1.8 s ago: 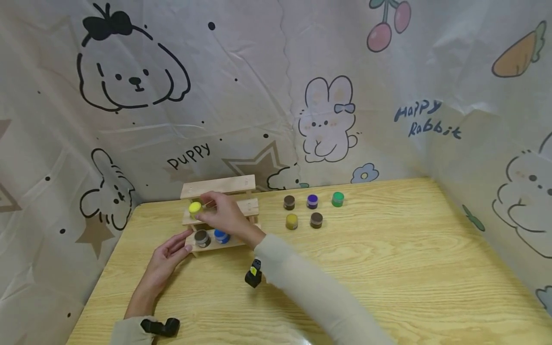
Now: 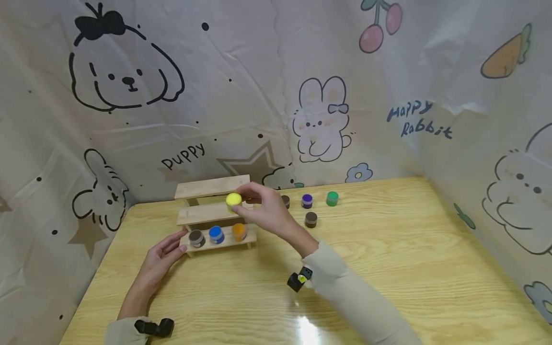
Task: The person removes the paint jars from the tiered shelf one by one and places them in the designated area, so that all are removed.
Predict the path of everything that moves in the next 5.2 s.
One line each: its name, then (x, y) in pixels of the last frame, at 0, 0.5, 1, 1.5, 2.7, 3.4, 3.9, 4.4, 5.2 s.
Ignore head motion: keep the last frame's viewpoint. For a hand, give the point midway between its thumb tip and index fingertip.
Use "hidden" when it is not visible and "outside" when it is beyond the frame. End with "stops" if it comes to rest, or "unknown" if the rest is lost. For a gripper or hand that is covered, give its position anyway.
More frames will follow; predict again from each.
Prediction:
bright yellow paint jar: (234, 201) (263, 203) (295, 203) (318, 201) (336, 217) stops
right hand: (234, 200) (263, 203) (294, 202) (317, 201) (336, 214) (336, 213) (328, 205) (299, 214) (253, 223)

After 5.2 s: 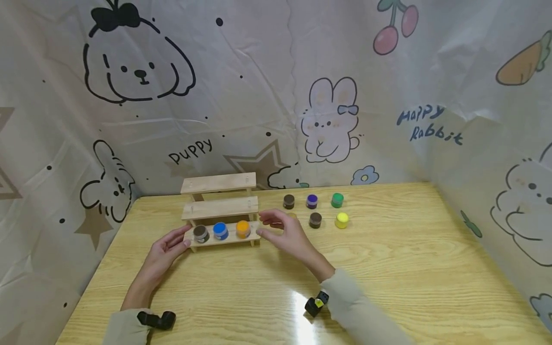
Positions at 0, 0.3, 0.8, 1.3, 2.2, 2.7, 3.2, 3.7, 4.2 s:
orange paint jar: (243, 229) (243, 229) (243, 229) (248, 231) (276, 240) (287, 241) (293, 242) stops
right hand: (258, 221) (248, 224) (242, 225) (247, 228) (273, 238) (284, 238) (290, 238) (292, 237) (284, 229)

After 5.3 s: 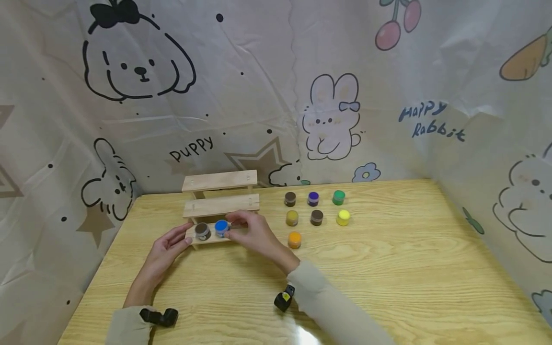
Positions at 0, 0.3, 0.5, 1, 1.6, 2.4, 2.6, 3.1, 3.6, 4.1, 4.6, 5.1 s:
blue paint jar: (222, 229) (222, 229) (221, 229) (230, 228) (258, 227) (299, 232) (307, 234) (320, 233) (321, 239) stops
right hand: (227, 224) (221, 225) (221, 225) (228, 224) (256, 225) (296, 230) (303, 231) (317, 230) (319, 235) (319, 236) (318, 227) (291, 222)

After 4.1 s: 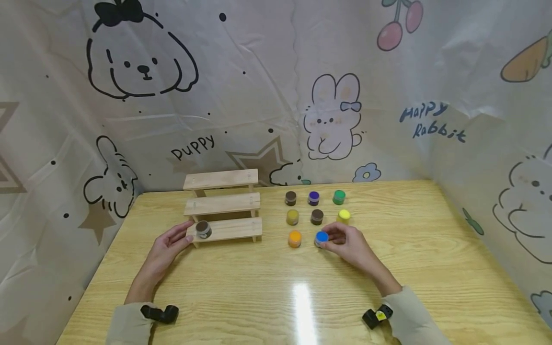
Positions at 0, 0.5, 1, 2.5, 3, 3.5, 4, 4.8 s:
brown-lidded paint jar: (204, 229) (204, 229) (204, 229) (203, 229) (203, 228) (205, 228) (218, 228) (256, 233)
right hand: (319, 236) (318, 226) (291, 221) (211, 223) (204, 225) (205, 226) (216, 226) (253, 232)

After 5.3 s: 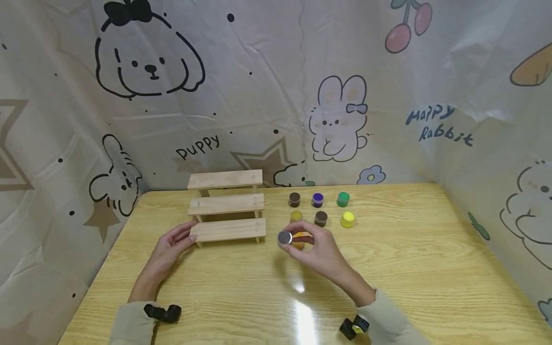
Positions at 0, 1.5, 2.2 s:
brown-lidded paint jar: (285, 239) (352, 236) (352, 244)
right hand: (283, 237) (350, 233) (351, 240)

